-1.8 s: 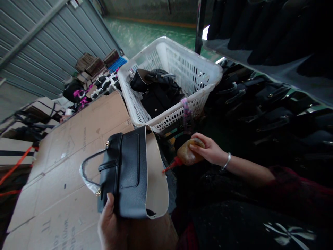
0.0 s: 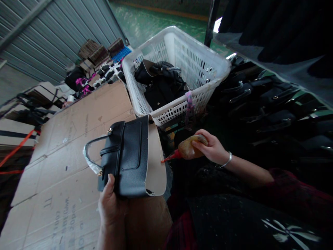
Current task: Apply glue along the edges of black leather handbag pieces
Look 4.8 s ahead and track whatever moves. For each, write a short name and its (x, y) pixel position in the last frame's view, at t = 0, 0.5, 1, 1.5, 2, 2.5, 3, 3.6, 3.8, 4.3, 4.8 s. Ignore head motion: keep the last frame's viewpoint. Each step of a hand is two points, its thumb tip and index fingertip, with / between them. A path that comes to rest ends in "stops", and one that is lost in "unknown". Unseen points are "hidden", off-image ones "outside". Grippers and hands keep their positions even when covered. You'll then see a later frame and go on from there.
black leather handbag: hidden (131, 157) (132, 157) (131, 157) (133, 151) (134, 151) (118, 149) (121, 163) (122, 164) (126, 165) (126, 164)
glue bottle with red nozzle: (189, 149) (193, 155) (193, 165) (193, 157) (181, 165) (182, 163) (210, 140) (187, 140) (177, 134) (169, 131) (177, 137)
right hand: (192, 142)/(195, 141) (196, 148)/(199, 148) (194, 156)/(196, 154) (196, 150)/(196, 149) (179, 161)/(173, 161) (181, 154)/(172, 156) (211, 134)/(205, 132) (191, 134)/(194, 133) (181, 129)/(184, 129) (172, 125)/(175, 125) (179, 132)/(183, 130)

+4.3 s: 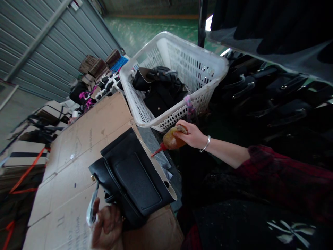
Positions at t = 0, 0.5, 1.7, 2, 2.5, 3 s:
glue bottle with red nozzle: (172, 140) (181, 145) (175, 140) (176, 143) (187, 152) (188, 152)
left hand: (98, 216)/(99, 200) (96, 216)/(99, 199) (97, 217)/(101, 197) (96, 219)/(100, 198) (76, 218)/(101, 193) (71, 217)/(103, 191)
right hand: (174, 133)/(178, 133) (183, 139)/(186, 137) (175, 134)/(179, 133) (176, 138)/(178, 137) (187, 146)/(189, 144) (188, 148)/(192, 145)

